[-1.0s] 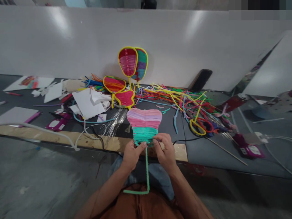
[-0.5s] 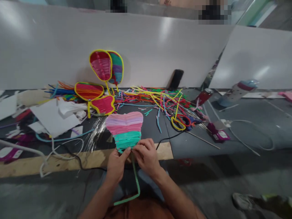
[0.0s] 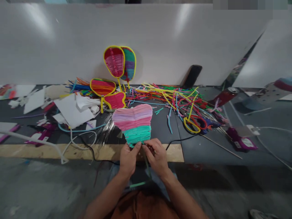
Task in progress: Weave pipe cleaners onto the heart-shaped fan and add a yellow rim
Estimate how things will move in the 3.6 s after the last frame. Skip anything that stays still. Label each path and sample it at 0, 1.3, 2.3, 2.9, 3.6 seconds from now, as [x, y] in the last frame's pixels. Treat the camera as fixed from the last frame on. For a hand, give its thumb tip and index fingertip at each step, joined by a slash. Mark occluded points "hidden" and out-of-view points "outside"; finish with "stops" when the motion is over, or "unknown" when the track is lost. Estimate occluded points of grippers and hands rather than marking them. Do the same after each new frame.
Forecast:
pink and teal heart-shaped pipe cleaner fan: [135, 126] [138, 127] [143, 128] stops
left hand: [141, 142]/[140, 140] [143, 145]/[143, 142] [147, 146]/[146, 142] [147, 148]/[146, 143] [144, 145]/[143, 142]
right hand: [146, 146]/[144, 145] [146, 147]/[141, 144] [148, 146]/[148, 141] [147, 145]/[146, 141] [148, 145]/[145, 142]

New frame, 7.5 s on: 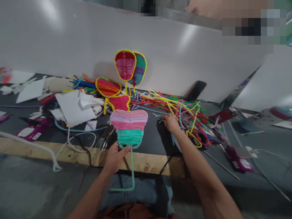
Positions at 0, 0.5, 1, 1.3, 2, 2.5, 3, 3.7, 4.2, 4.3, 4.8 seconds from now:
pink and teal heart-shaped pipe cleaner fan: [130, 128] [139, 131] [149, 136] [149, 137] [146, 137] [145, 137] [145, 136] [144, 134] [142, 134] stops
left hand: [131, 145]/[129, 141] [140, 150]/[138, 145] [147, 158]/[146, 151] [148, 158]/[147, 151] [146, 156]/[143, 149] [146, 155]/[143, 149] [144, 156]/[142, 148] [143, 153]/[141, 146] [140, 150]/[140, 144] [142, 153]/[141, 145] [140, 153]/[139, 145]
right hand: [163, 119]/[161, 120] [147, 154]/[145, 153] [151, 158]/[149, 158] [152, 158]/[149, 158] [149, 156]/[147, 157] [146, 156]/[146, 158] [146, 155]/[147, 156] [146, 153]/[145, 155] [147, 154]/[146, 156] [147, 154]/[146, 157] [146, 155]/[145, 158]

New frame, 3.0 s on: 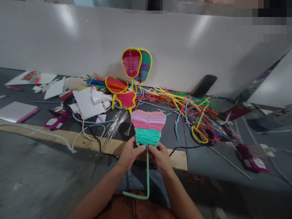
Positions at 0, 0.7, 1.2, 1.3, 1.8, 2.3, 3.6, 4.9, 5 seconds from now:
pink and teal heart-shaped pipe cleaner fan: [148, 128] [147, 126] [145, 126] [145, 128] [144, 126] [144, 128] [140, 127] [145, 127] [144, 128]
left hand: [146, 146]/[145, 139] [146, 142]/[145, 137] [143, 140]/[144, 135] [145, 143]/[144, 136] [143, 142]/[142, 136] [143, 144]/[141, 138] [142, 141]/[138, 135] [143, 142]/[142, 136] [143, 142]/[141, 136]
right hand: [148, 145]/[150, 147] [149, 143]/[148, 146] [150, 144]/[149, 147] [150, 144]/[149, 147] [148, 145]/[148, 148] [156, 138]/[153, 142] [149, 140]/[149, 145] [152, 139]/[154, 145] [152, 139]/[153, 145]

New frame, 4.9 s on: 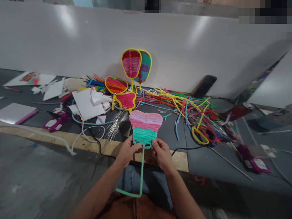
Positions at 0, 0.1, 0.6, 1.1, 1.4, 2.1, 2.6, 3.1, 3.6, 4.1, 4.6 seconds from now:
pink and teal heart-shaped pipe cleaner fan: [146, 128] [145, 129] [144, 129] [126, 122] [133, 121] [148, 121] [147, 122] [144, 123] [147, 126] stops
left hand: [143, 143]/[142, 138] [144, 143]/[142, 138] [145, 143]/[141, 139] [128, 144]/[131, 135] [135, 137]/[132, 132] [146, 143]/[144, 141] [144, 141]/[144, 140] [141, 140]/[140, 141] [145, 142]/[145, 140] [146, 143]/[146, 142] [146, 143]/[145, 144]
right hand: [153, 140]/[154, 146] [152, 140]/[154, 146] [151, 141]/[152, 146] [152, 145]/[149, 145] [138, 160]/[137, 164] [143, 156]/[143, 161] [141, 157]/[140, 161] [141, 156]/[138, 155] [149, 144]/[147, 144] stops

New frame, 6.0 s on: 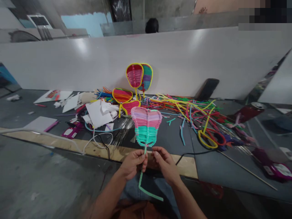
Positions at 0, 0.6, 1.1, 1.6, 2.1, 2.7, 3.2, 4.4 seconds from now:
pink and teal heart-shaped pipe cleaner fan: [146, 127] [155, 128] [158, 131] [161, 136] stops
yellow pipe cleaner: hidden hidden hidden hidden hidden [213, 93] hidden [174, 116]
left hand: [148, 155]/[146, 157] [152, 159]/[150, 162] [146, 152]/[144, 154] [143, 146]/[143, 141] [142, 145]/[142, 140] [142, 145]/[142, 141] stops
right hand: [155, 152]/[153, 150] [154, 149]/[152, 152] [183, 155]/[181, 151] [197, 139]/[192, 135] [184, 114]/[183, 111] [205, 106]/[206, 102] [201, 107]/[198, 105] [173, 109]/[173, 109]

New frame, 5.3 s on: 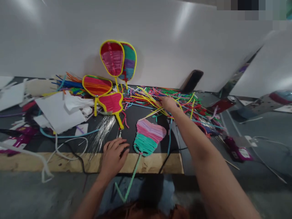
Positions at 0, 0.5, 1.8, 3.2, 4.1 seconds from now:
light blue pipe cleaner: [170, 138] [170, 138] [178, 164] hidden hidden
left hand: [127, 149]/[129, 146] [126, 149]/[128, 146] [135, 152]/[139, 152] [138, 152]/[139, 153] [137, 149]/[138, 155]
right hand: [158, 102]/[159, 102] [180, 100]/[176, 99] [180, 163]/[173, 159] [154, 160]/[154, 161] [152, 161]/[153, 162]

